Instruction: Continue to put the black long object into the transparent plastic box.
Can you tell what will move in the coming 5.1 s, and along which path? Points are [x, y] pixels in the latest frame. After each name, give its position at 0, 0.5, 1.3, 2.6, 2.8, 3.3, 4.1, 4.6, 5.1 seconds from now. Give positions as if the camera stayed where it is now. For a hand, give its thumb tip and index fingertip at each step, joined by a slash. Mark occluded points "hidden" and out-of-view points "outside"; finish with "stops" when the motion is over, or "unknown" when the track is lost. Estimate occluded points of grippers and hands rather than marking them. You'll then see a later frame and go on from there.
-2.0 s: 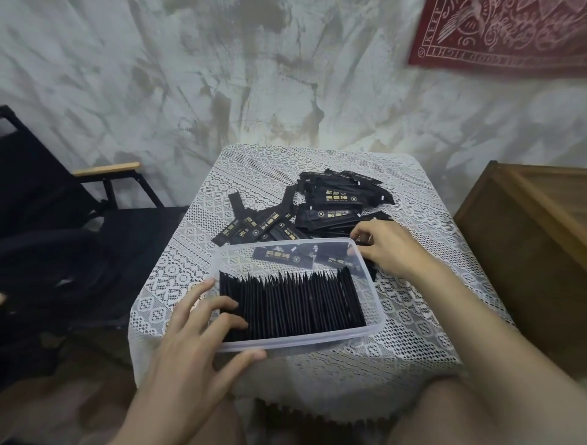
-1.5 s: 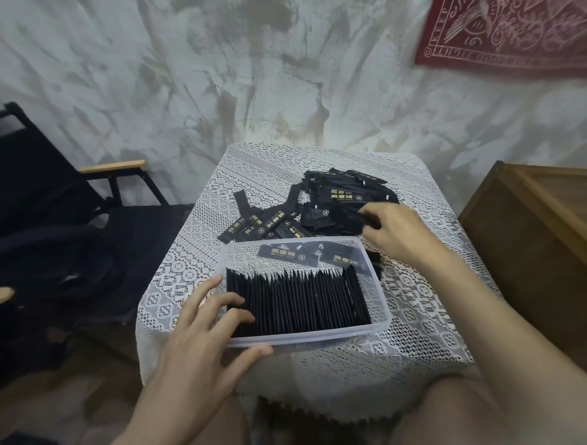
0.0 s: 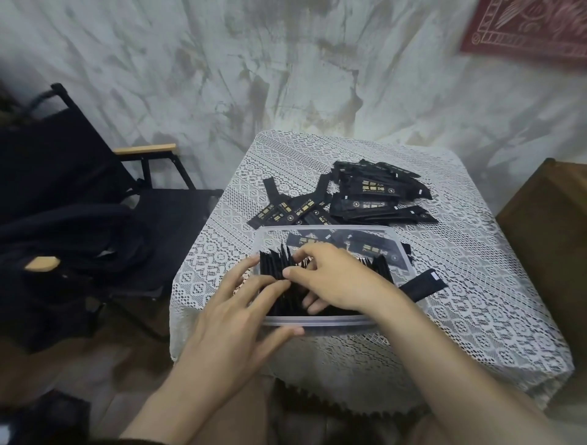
long black sachet: [421, 287] [421, 287] [421, 287] [322, 273] [302, 275] [298, 278] [298, 283] stops
left hand: [302, 324]/[284, 284] [292, 319]/[281, 286] [300, 330]/[293, 296] [304, 327]/[292, 311] [301, 328]/[292, 309] [301, 330]/[294, 296] stops
right hand: [284, 269]/[288, 258] [285, 263]/[286, 239] [284, 271]/[279, 246] [334, 269]/[338, 280] [309, 274]/[316, 285] [297, 274]/[303, 281] [296, 287]/[303, 290] [300, 277]/[311, 285] [300, 278]/[310, 288]

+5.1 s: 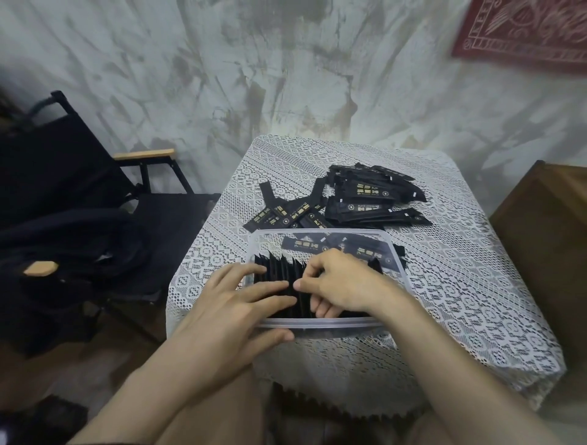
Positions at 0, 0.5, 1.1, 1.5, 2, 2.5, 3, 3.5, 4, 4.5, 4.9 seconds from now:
bunch of black sachets: [372, 254] [372, 254] [372, 254] [384, 246] [386, 236] [388, 235] [388, 240] [320, 248] [304, 279] [306, 281] [307, 283]
left hand: [292, 328]/[288, 298] [306, 337]/[298, 303] [310, 329]/[298, 312] [309, 329]/[300, 312] [310, 329]/[300, 312] [309, 330]/[300, 311] [310, 331]/[300, 312] [310, 331]/[300, 311] [311, 333]/[298, 291] [310, 334]/[301, 291] [309, 333]/[304, 299]
right hand: [294, 280]/[304, 290] [305, 279]/[305, 289] [379, 232]/[380, 231] [373, 262]/[371, 246] [375, 235]/[371, 226] [374, 237]/[374, 230] [382, 241]/[374, 231] [328, 261]/[329, 259] [298, 270]/[307, 265] [301, 273]/[304, 250] [304, 274]/[300, 246]

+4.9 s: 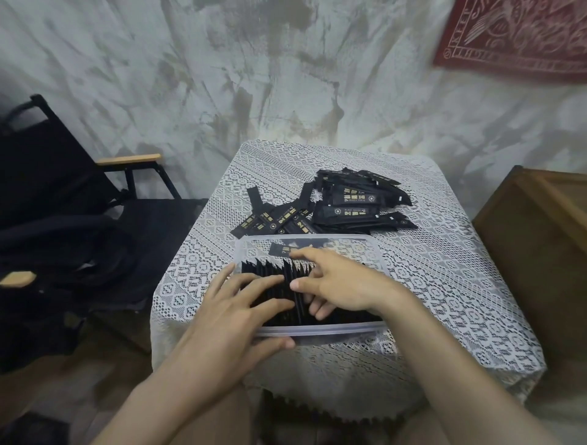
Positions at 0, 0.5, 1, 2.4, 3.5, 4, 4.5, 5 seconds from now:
bunch of black sachets: hidden hidden [361, 196] [357, 194] [360, 219] [365, 228] [369, 231] [379, 241]
left hand: [296, 340]/[291, 305] [295, 339]/[294, 298] [295, 335]/[291, 306] [316, 335]/[303, 315] stops
right hand: [292, 280]/[288, 251] [290, 280]/[288, 261] [304, 290]/[295, 271] [353, 200]/[355, 180] [357, 231]/[360, 216] [365, 241]/[365, 228] [360, 233]/[361, 228] [375, 253]/[372, 244]

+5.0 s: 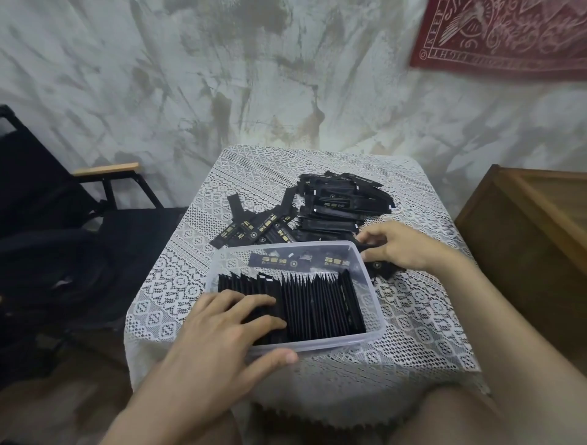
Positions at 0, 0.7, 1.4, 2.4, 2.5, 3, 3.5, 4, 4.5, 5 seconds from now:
bunch of black sachets: [360, 247] [359, 254] [331, 266] [284, 295] stops
left hand: [294, 347]/[283, 328] [294, 346]/[282, 326] [297, 344]/[283, 325] [297, 342]/[276, 296] [296, 342]/[278, 296] [296, 344]/[279, 308] [294, 345]/[275, 309] [302, 352]/[287, 310] [300, 355]/[287, 321] [301, 354]/[289, 319]
right hand: [357, 258]/[354, 249] [350, 267]/[354, 263] [328, 272]/[338, 270] [285, 295]/[286, 262] [285, 294]/[285, 258] [287, 305]/[279, 260] [292, 310]/[286, 261] [308, 302]/[290, 289] [335, 256]/[317, 261] [373, 261]/[371, 250]

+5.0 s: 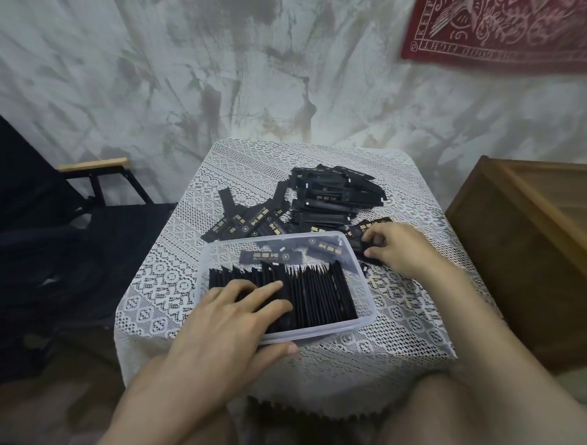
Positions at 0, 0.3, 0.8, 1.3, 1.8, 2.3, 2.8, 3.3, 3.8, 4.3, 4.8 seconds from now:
bunch of black sachets: [365, 248] [365, 241] [353, 246] [351, 244] [367, 202] [294, 286] [292, 288] [290, 289] [290, 293] [293, 298] [293, 300]
left hand: [294, 346]/[282, 312] [295, 346]/[280, 314] [302, 345]/[281, 314] [303, 346]/[282, 316] [304, 344]/[282, 314] [304, 347]/[279, 312] [302, 348]/[278, 305] [299, 344]/[280, 291] [295, 343]/[275, 290] [301, 352]/[284, 283] [301, 350]/[283, 298]
right hand: [366, 253]/[363, 242] [362, 240]/[369, 242] [328, 240]/[332, 234] [335, 258]/[339, 255] [361, 205]/[373, 208] [281, 287]/[302, 282] [283, 287]/[301, 288] [293, 291]/[307, 309] [293, 299]/[299, 302] [299, 301]/[301, 304] [303, 300]/[297, 306]

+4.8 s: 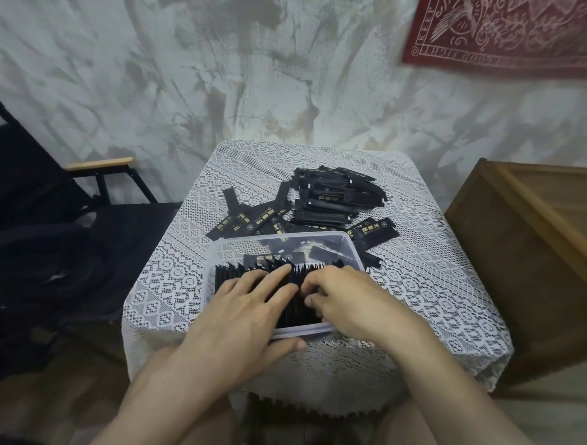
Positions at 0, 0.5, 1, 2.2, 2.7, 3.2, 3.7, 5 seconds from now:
bunch of black sachets with gold print: [373, 231] [373, 231] [371, 232] [367, 239] [369, 244] [376, 249] [374, 248] [371, 246]
left hand: [303, 343]/[285, 294] [302, 343]/[288, 307] [305, 343]/[293, 305] stops
right hand: [306, 295]/[299, 301] [302, 293]/[297, 299] [369, 238]/[358, 224] [362, 230]/[355, 229] [373, 237]/[351, 229] [390, 246]/[357, 235] [387, 246]/[361, 220] [355, 235]/[380, 243]

